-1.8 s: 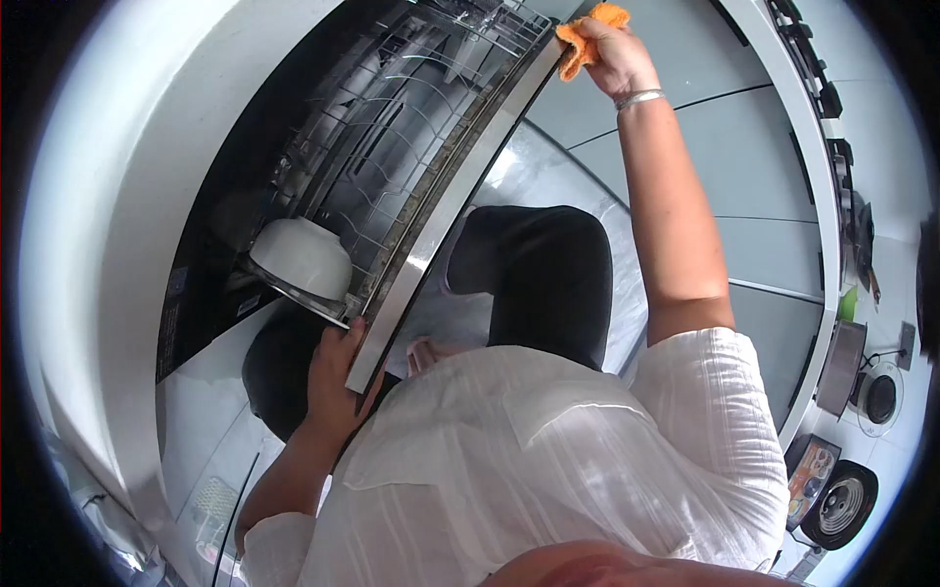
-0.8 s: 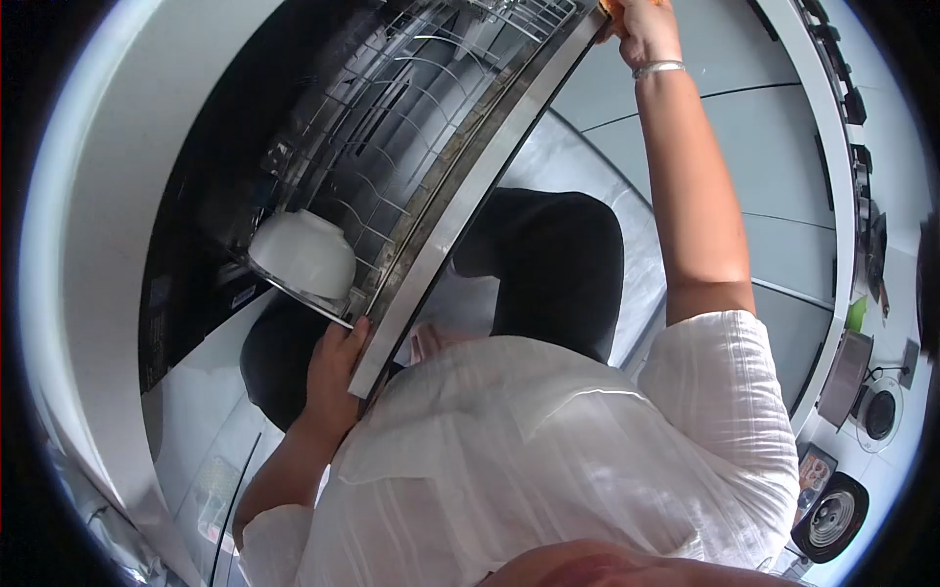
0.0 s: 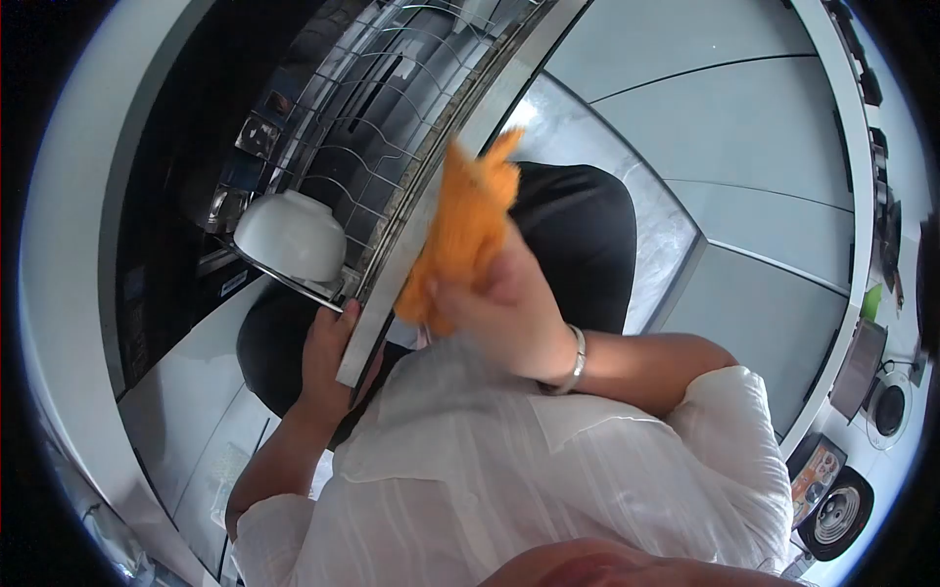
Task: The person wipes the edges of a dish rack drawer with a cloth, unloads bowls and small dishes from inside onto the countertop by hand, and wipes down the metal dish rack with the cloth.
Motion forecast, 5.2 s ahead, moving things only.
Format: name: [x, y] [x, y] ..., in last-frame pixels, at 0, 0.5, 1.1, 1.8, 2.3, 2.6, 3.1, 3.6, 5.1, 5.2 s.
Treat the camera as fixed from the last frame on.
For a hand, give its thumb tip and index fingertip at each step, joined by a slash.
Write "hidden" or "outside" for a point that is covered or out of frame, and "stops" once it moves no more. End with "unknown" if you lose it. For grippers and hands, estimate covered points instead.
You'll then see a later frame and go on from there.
orange cloth: [463, 227] [589, 164] outside [415, 233] [408, 225] [484, 99] outside outside [532, 56] [563, 37]
wire dish rack drawer: [382, 125] [381, 124] [386, 141] [365, 143] [396, 99] [389, 111] [385, 108] [394, 100] [389, 106] [387, 103]
left hand: [375, 338]/[364, 294] [349, 317]/[343, 301] [360, 321]/[350, 309] [368, 336]/[366, 289] [363, 321]/[350, 300] [355, 331]/[342, 302] [352, 332]/[339, 307] [367, 325]/[356, 288] [360, 323]/[356, 292] [359, 322]/[356, 287]
right hand: [439, 272]/[447, 199] [611, 156]/[604, 148] [609, 4]/outside [467, 299]/[434, 296] [479, 276]/[453, 257] [541, 145]/[517, 121] outside outside [553, 93]/[541, 81] [574, 69]/[566, 51]

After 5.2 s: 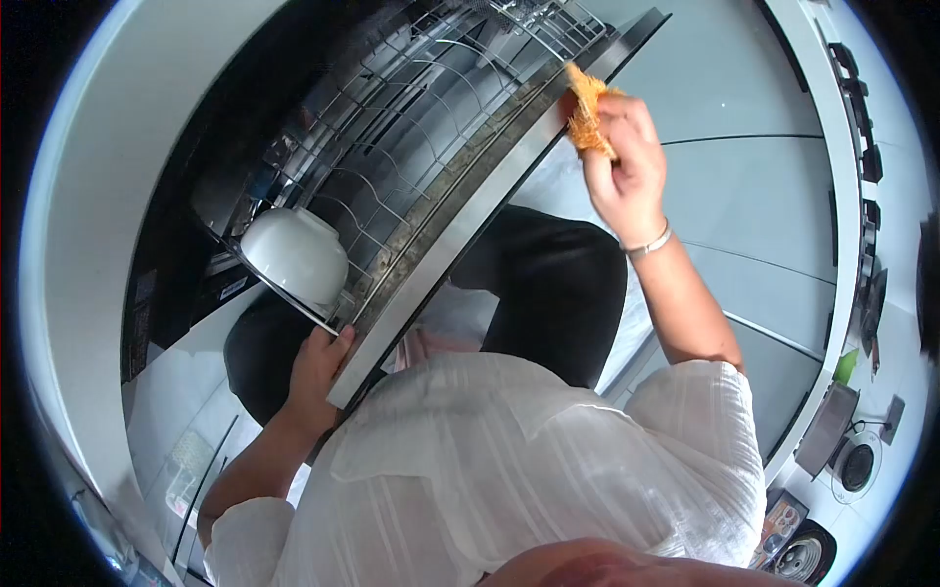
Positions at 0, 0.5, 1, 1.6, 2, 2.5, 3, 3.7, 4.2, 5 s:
orange cloth: [589, 112] [560, 128] [576, 110] [694, 104] [644, 52] [651, 63] [643, 57] [642, 51] [670, 37] hidden
right hand: [593, 143]/[589, 127] [571, 163]/[557, 146] [599, 121]/[587, 103] [692, 83]/[685, 71] [633, 60]/[632, 52] [646, 71]/[638, 66] [637, 69]/[642, 60] [632, 88]/[628, 74] [663, 42]/[662, 37] [667, 51]/[651, 42]

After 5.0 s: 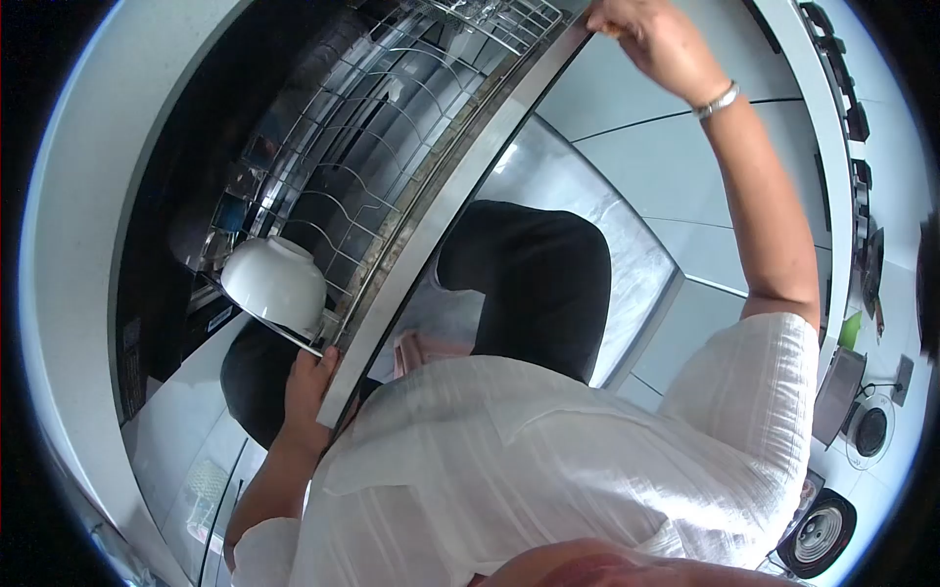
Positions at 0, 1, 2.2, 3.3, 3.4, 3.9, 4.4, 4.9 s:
orange cloth: hidden outside [569, 185] [479, 232] [524, 280] [495, 254] [433, 214] [420, 573]
wire dish rack drawer: [370, 154] [367, 153] [361, 185] [340, 186] [341, 196] [352, 203] stops
left hand: [345, 374]/[334, 339] [351, 381]/[339, 342] [348, 382]/[332, 344] [361, 400]/[313, 364] [368, 424]/[308, 378] [383, 487]/[372, 484] [429, 415]/[434, 416] [336, 569]/[342, 518]
right hand: [615, 27]/[596, 20] outside [637, 184]/[621, 136] [453, 226]/[472, 196] [501, 265]/[508, 241] [506, 154]/[475, 162] [371, 152]/[383, 158] [498, 556]/[497, 562]

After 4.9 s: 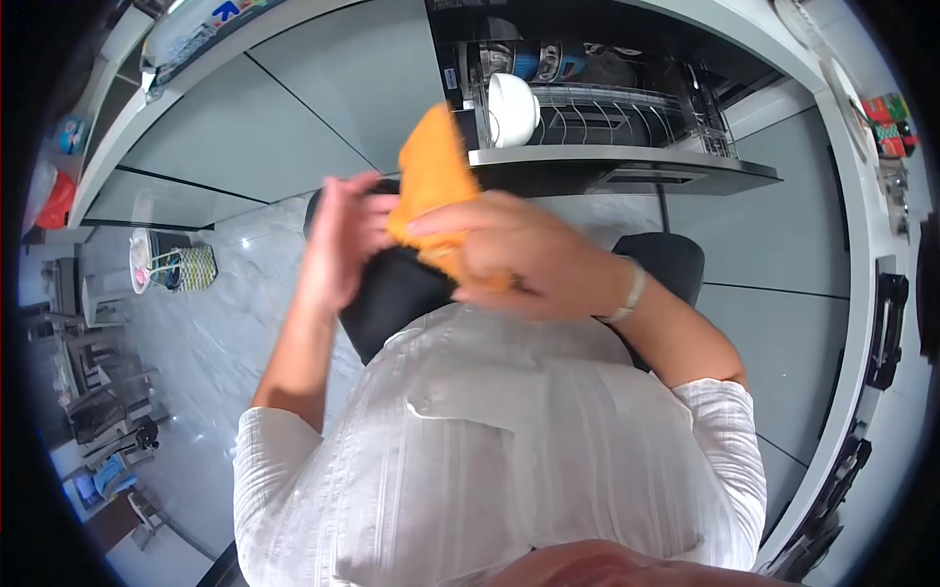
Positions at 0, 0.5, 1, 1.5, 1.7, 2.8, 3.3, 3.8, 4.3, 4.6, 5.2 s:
orange cloth: [441, 198] [398, 165] [447, 96] [460, 95] [466, 102] [456, 77] [455, 75] [470, 153] [451, 62] [457, 93] [463, 206]
wire dish rack drawer: [595, 114] [594, 117] [592, 132] [592, 135] stops
left hand: [332, 178]/[387, 181] [391, 138]/[396, 133] [444, 92]/[441, 77] [464, 89]/[470, 73] [465, 117]/[476, 95] [458, 84]/[460, 67] [460, 87]/[462, 71] [464, 184]/[477, 152] [453, 84]/[453, 79] [455, 82]/[452, 83] [443, 226]/[475, 204]
right hand: [474, 297]/[492, 273] [592, 182]/[597, 144] [592, 208]/[605, 180] [593, 217]/[604, 185] [593, 216]/[604, 186] [595, 235]/[607, 202] [593, 238]/[603, 199] [589, 239]/[604, 207] stops

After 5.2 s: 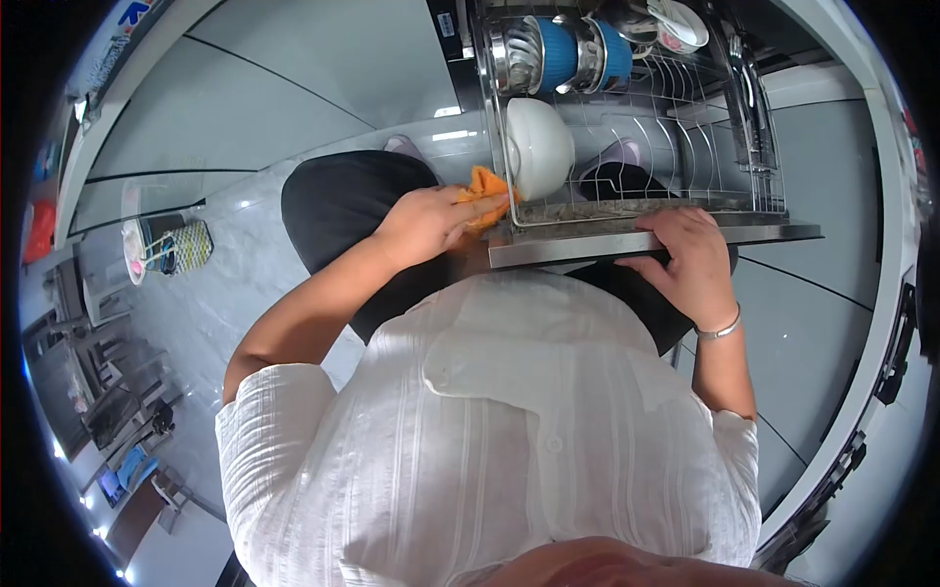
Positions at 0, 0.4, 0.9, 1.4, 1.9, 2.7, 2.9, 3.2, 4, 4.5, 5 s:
orange cloth: [485, 198] [413, 182] [406, 165] [408, 164] [407, 163] [404, 161] [395, 165] [402, 162] [407, 154] [420, 150] [402, 160]
left hand: [461, 221]/[499, 196] [388, 174]/[412, 165] [397, 165]/[413, 158] [400, 161]/[415, 155] [400, 163]/[415, 155] [400, 157]/[413, 152] [392, 160]/[405, 153] [396, 158]/[410, 151] [403, 150]/[420, 140] [414, 146]/[427, 137] [396, 154]/[410, 146]
right hand: [630, 261]/[647, 227] [646, 157]/[650, 126] [599, 95]/outside [590, 100]/outside [599, 106]/[615, 27] unknown

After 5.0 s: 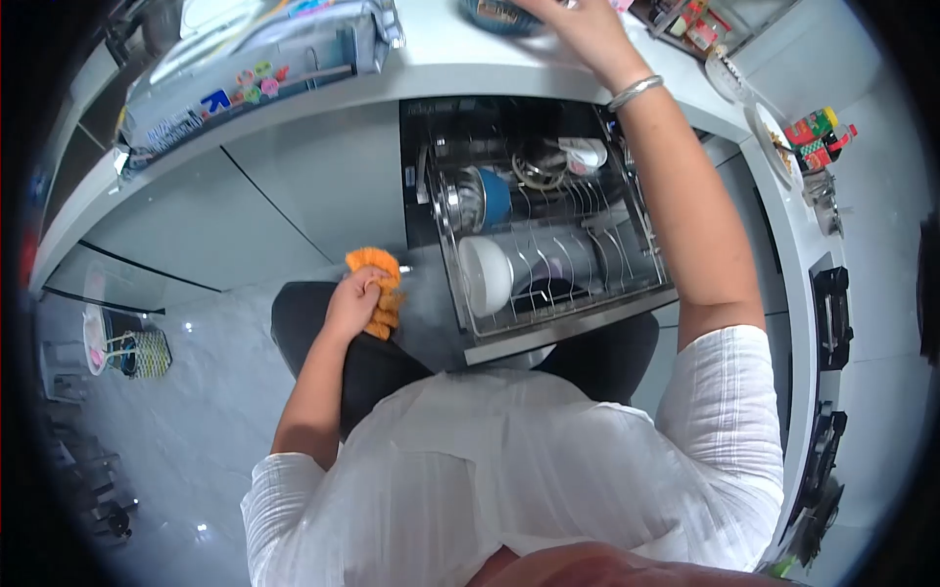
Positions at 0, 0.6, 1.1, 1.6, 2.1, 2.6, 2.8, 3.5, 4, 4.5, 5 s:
fluted stainless steel bowl: [464, 201] [457, 202] [457, 204] [603, 7] hidden hidden hidden hidden hidden hidden hidden
right hand: outside [476, 214]/[452, 196] [463, 222]/[460, 206] outside outside [506, 215]/[495, 208] [528, 210]/[519, 202] unknown

